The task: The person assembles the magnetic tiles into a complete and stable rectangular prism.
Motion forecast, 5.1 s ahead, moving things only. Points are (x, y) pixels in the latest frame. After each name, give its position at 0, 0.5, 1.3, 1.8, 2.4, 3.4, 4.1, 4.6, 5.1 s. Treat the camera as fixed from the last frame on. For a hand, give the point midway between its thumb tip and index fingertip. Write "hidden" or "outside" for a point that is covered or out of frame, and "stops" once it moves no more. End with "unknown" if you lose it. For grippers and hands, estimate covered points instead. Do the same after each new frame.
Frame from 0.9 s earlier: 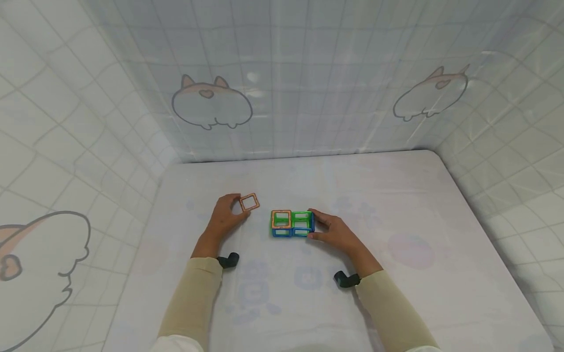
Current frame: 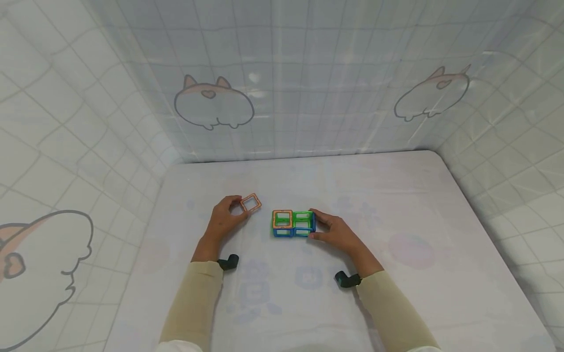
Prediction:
orange square magnetic tile: (251, 203) (256, 201) (283, 210) (295, 214) (303, 218) stops
left hand: (237, 205) (242, 204) (269, 212) (283, 217) (290, 220) (290, 221) (290, 221) (272, 208) (272, 211)

